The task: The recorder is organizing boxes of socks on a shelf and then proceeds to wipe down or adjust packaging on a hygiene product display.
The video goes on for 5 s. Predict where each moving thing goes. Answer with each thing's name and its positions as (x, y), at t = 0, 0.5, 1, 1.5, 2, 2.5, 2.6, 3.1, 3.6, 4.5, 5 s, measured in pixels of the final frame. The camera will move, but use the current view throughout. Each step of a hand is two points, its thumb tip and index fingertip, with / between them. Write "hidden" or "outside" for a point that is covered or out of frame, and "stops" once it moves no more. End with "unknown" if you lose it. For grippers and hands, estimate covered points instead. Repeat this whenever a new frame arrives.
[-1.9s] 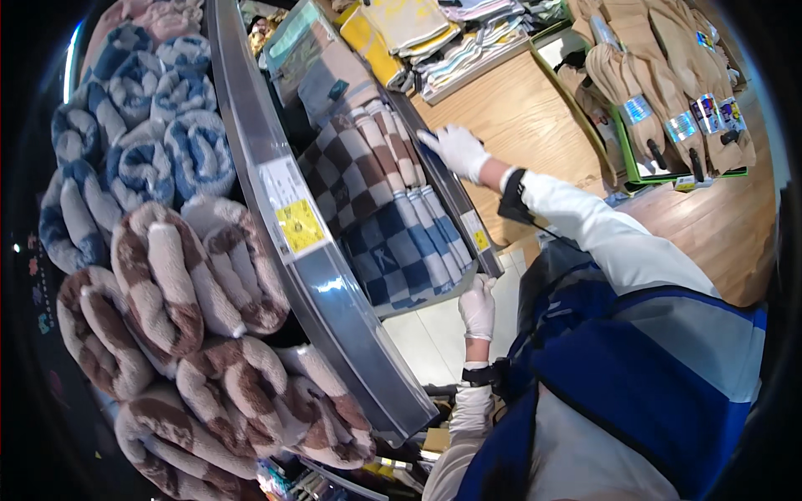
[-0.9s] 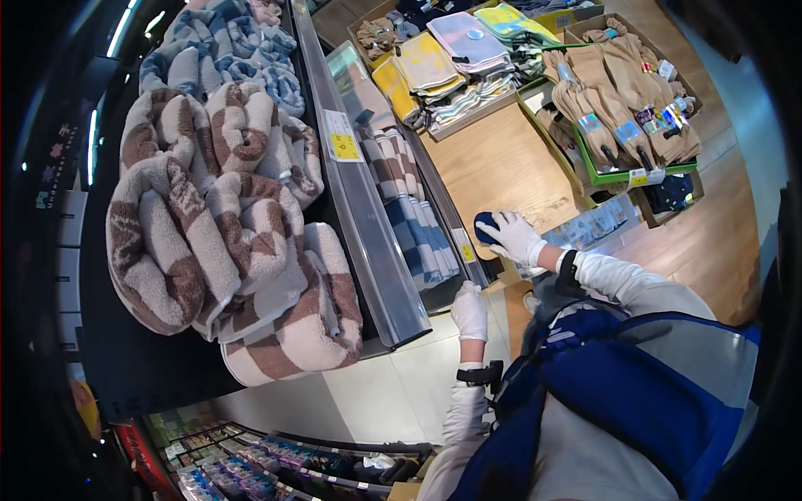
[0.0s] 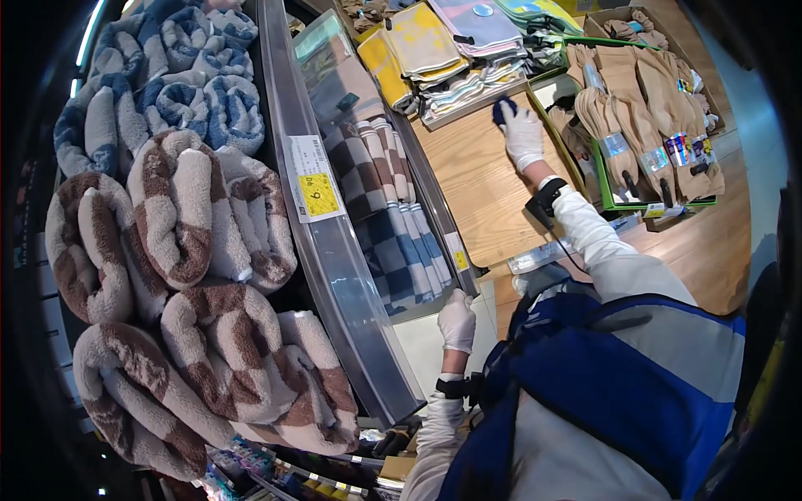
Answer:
dark blue cleaning cloth: (504, 111) (447, 171) (493, 157) (544, 159) (496, 250) (612, 279) (626, 274) (698, 256) (694, 222) (647, 240) (590, 260)
green box of beige socks: (642, 123) (642, 123) (642, 123) (642, 123) (642, 123) (642, 123) (642, 123) (638, 133) (630, 120) (572, 154) (505, 198)
left hand: (469, 297)/(464, 301) (468, 296)/(461, 299) (467, 294)/(461, 296) (463, 294)/(457, 300) (473, 288)/(466, 293) (514, 276)/(503, 281) (528, 270)/(516, 274) (590, 184)/(580, 190) (577, 184)/(582, 186) (524, 249)/(523, 237) (464, 279)/(473, 279)
right hand: (503, 126)/(505, 104) (460, 178)/(447, 160) (500, 174)/(494, 149) (538, 177)/(549, 152) (499, 263)/(494, 242) (611, 286)/(607, 265) (638, 273)/(630, 259) (705, 235)/(692, 232) (694, 195)/(686, 202) (654, 213)/(639, 219) (593, 233)/(577, 246)

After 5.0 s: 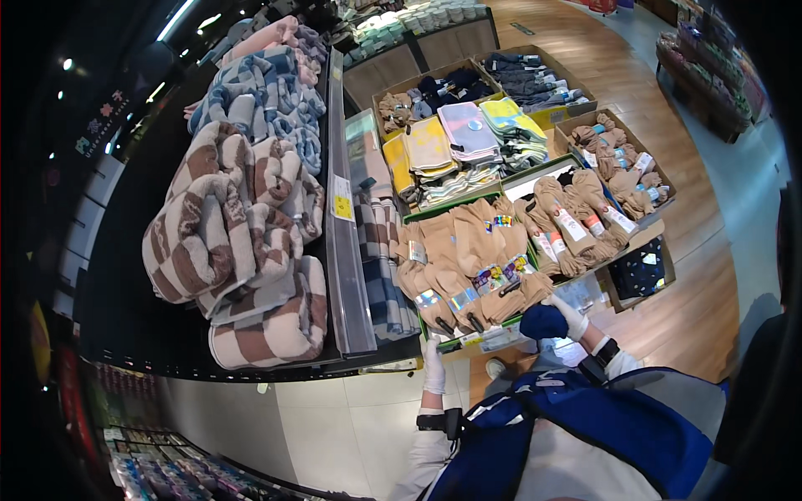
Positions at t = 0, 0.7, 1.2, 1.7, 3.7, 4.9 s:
dark blue cleaning cloth: (543, 322) (540, 304) (540, 312) (532, 317) (708, 428) hidden
green box of beige socks: (470, 269) (476, 251) (472, 254) (472, 254) hidden hidden
left hand: (431, 337)/(439, 339) (440, 312)/(443, 309) (458, 333)/(461, 328) (474, 340)/(474, 332) (726, 403)/(723, 406) unknown
right hand: (544, 298)/(531, 311) (531, 311)/(526, 307) (529, 320)/(525, 317) (520, 322)/(517, 319) (713, 429)/(712, 417) unknown

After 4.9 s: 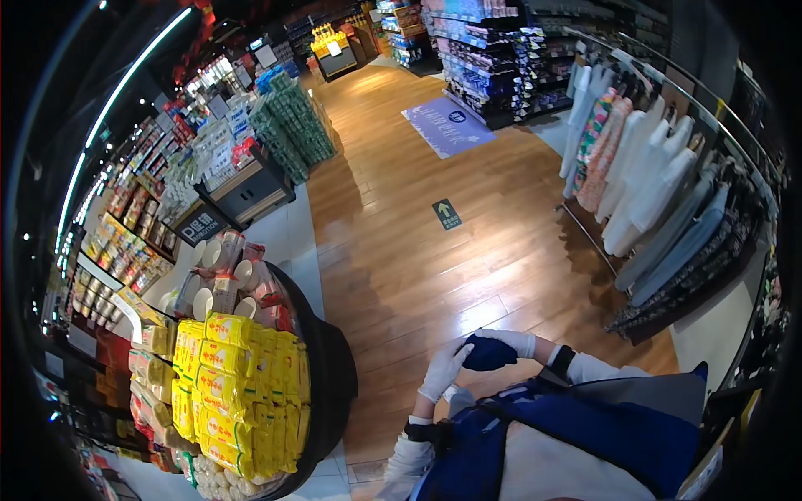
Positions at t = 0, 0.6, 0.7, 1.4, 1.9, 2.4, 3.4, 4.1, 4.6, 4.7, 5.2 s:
dark blue cleaning cloth: (489, 353) (442, 261) (431, 228) (397, 141) (407, 119) (434, 90) (469, 55) (495, 37) (494, 36) (499, 38) (478, 37)
left hand: (469, 347)/(467, 342) (432, 242)/(433, 242) (420, 211)/(421, 214) (390, 129)/(391, 133) (408, 103)/(414, 108) (432, 86)/(432, 87) (469, 50)/(474, 55) (481, 38)/(484, 42) stops
right hand: (477, 332)/(469, 350) (441, 236)/(425, 250) (433, 206)/(418, 220) (404, 138)/(405, 149) (419, 114)/(409, 122) (435, 85)/(429, 92) (466, 50)/(470, 55) (493, 40)/(499, 34) (492, 39)/(496, 32) (496, 42)/(500, 35) (478, 41)/(482, 34)

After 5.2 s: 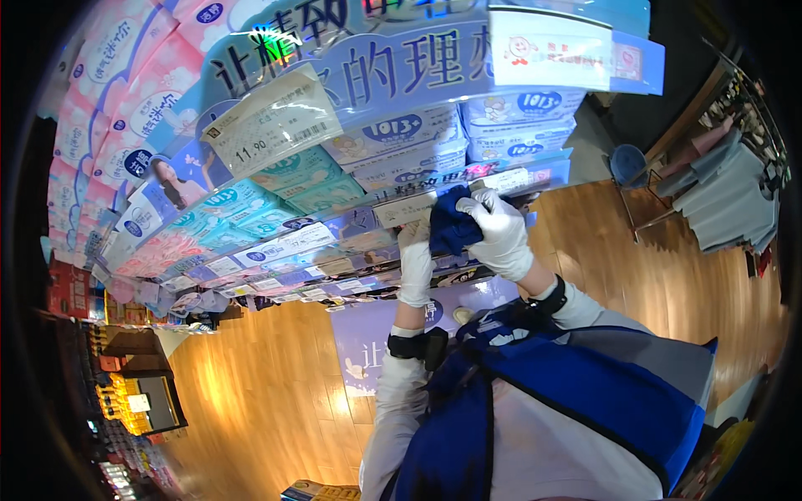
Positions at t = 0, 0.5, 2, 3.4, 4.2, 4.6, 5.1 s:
dark blue cleaning cloth: (452, 222) (516, 206) (393, 238) (330, 241) (307, 262) (275, 266) (274, 268)
left hand: (423, 216)/(430, 210) (349, 239)/(355, 233) (287, 252)/(298, 250) (268, 257)/(268, 254) (255, 267)/(263, 258) (229, 276)/(240, 272) (209, 286)/(220, 275)
right hand: (473, 234)/(466, 205) (508, 209)/(531, 196) (405, 246)/(391, 222) (332, 243)/(334, 227) (305, 257)/(305, 241) (275, 263)/(272, 257) (283, 279)/(268, 259)

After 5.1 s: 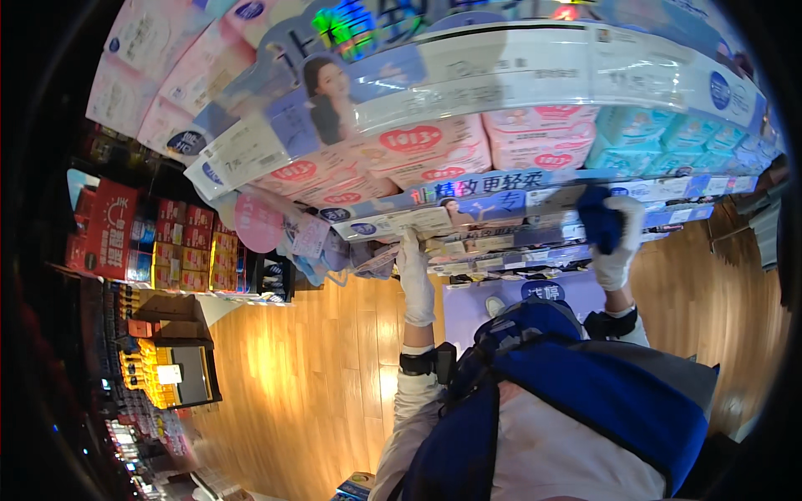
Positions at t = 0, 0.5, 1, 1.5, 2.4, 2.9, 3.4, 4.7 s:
dark blue cleaning cloth: (598, 217) (492, 224) (564, 217) (447, 231) (497, 269) (469, 266) (468, 260) (425, 58)
left hand: (412, 236)/(418, 224) (424, 227)/(442, 221) (435, 222)/(452, 217) (442, 235)/(452, 223) (316, 491)/(332, 480) outside outside outside/(550, 485)
right hand: (596, 233)/(608, 205) (487, 230)/(506, 211) (560, 227)/(577, 209) (445, 234)/(462, 218) (499, 275)/(492, 252) (474, 267)/(466, 251) (475, 260)/(472, 245) (494, 71)/outside

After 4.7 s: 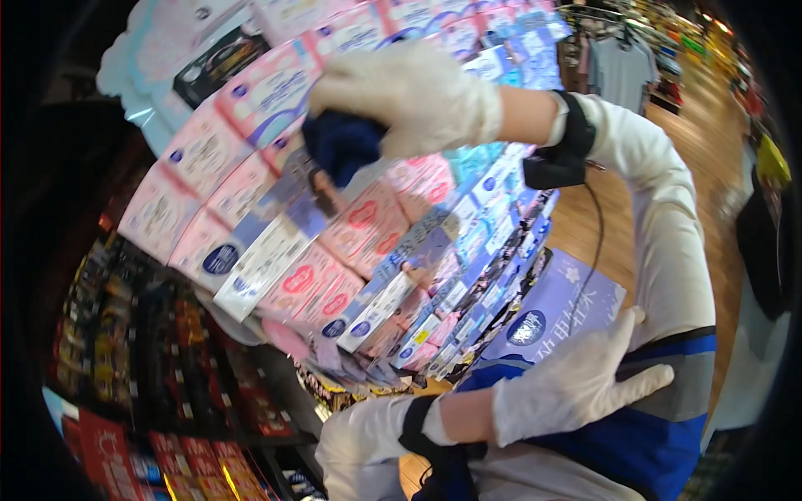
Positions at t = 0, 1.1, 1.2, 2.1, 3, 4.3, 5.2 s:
dark blue cleaning cloth: (342, 143) (332, 256) (365, 210) (333, 216) (273, 276) (486, 96) (528, 57)
left hand: (657, 377)/(638, 304) (362, 314)/(349, 303) (300, 327)/(284, 315) (256, 302)/(252, 286) (284, 330)/(268, 304) (385, 278)/(360, 238) (417, 203)/(383, 164)
right hand: (369, 135)/(329, 103) (351, 246)/(327, 223) (380, 214)/(346, 191) (351, 226)/(310, 204) (303, 275)/(250, 268) (490, 105)/(482, 76) (532, 67)/(526, 48)

